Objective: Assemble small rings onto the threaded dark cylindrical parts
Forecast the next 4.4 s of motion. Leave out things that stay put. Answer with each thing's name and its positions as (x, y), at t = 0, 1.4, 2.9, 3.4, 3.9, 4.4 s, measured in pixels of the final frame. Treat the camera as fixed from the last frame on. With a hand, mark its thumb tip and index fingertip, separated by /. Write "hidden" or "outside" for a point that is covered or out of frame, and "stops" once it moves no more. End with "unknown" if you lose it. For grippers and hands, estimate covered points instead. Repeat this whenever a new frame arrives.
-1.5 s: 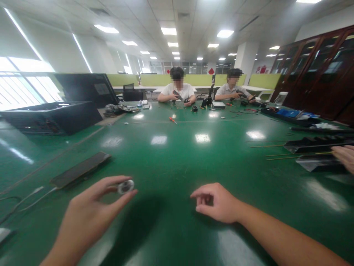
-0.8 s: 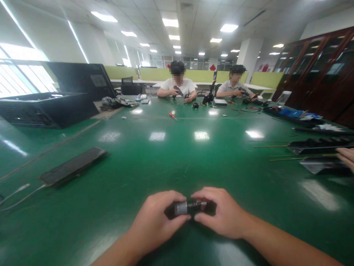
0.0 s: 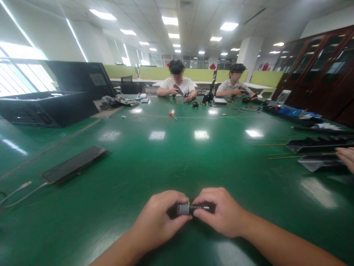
dark threaded cylindrical part with silver collar: (190, 209) (189, 208) (188, 205) (187, 205) (187, 202) (187, 201)
left hand: (187, 217)/(188, 207) (186, 214)/(186, 203) (184, 212)/(184, 201) (184, 211)/(184, 201) (182, 208)/(182, 197) (182, 208)/(182, 197)
right hand: (195, 213)/(193, 212) (197, 212)/(196, 210) (200, 209)/(198, 209) (199, 209)/(199, 208) (201, 206)/(202, 205) (202, 205)/(204, 205)

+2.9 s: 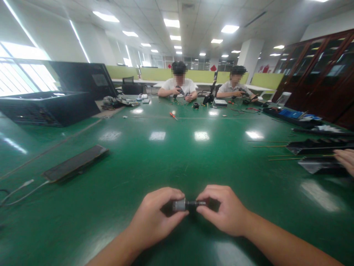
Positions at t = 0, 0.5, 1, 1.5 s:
right hand: (199, 208)/(197, 208) (198, 209)/(198, 207) (200, 206)/(201, 205) (202, 205)/(203, 205)

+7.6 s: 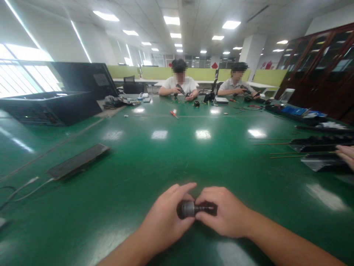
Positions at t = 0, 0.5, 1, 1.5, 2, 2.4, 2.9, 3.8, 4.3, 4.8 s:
left hand: (189, 215)/(197, 186) (190, 214)/(196, 185) (190, 214)/(196, 186) (188, 214)/(196, 186) (190, 213)/(192, 208) (190, 213)/(192, 207) stops

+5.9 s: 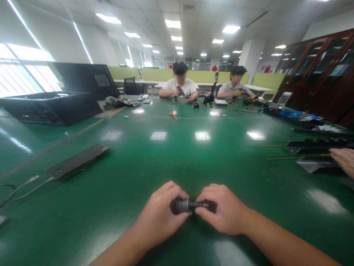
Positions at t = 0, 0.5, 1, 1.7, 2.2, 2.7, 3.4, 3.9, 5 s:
dark threaded cylindrical part with silver collar: (190, 205) (189, 204) (189, 203) (188, 201) (187, 201) (187, 200) (186, 198) stops
left hand: (185, 209)/(186, 204) (185, 209)/(186, 203) (184, 207)/(186, 202) (184, 206)/(184, 199) (183, 206)/(183, 198) (183, 205)/(183, 197) (181, 202)/(181, 195) (180, 201)/(180, 194) (179, 199)/(179, 192)
right hand: (198, 211)/(198, 210) (198, 210)/(198, 209) (198, 208)/(200, 209) (198, 207)/(200, 208) (199, 206)/(200, 207) (199, 206)/(200, 207) (199, 204)/(201, 205) stops

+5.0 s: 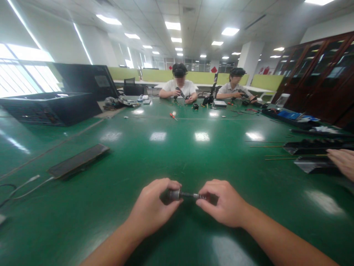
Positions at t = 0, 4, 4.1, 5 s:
dark threaded cylindrical part with silver collar: hidden (83, 174) (132, 170) (190, 208)
left hand: (178, 199)/(178, 191) (100, 175)/(91, 170) (142, 177)/(137, 163) (183, 212)/(188, 207)
right hand: (198, 201)/(201, 203) (190, 230)/(186, 214) (192, 220)/(187, 204) (195, 223)/(194, 207)

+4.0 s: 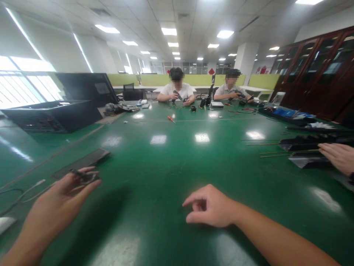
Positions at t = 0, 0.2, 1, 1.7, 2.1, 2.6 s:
dark threaded cylindrical part with silver collar: (85, 177) (131, 171) (186, 205) stops
left hand: (100, 177)/(93, 173) (140, 178)/(135, 165) (179, 209)/(184, 204) stops
right hand: (185, 225)/(182, 211) (187, 216)/(183, 202) (191, 219)/(190, 204) (191, 211)/(191, 207) stops

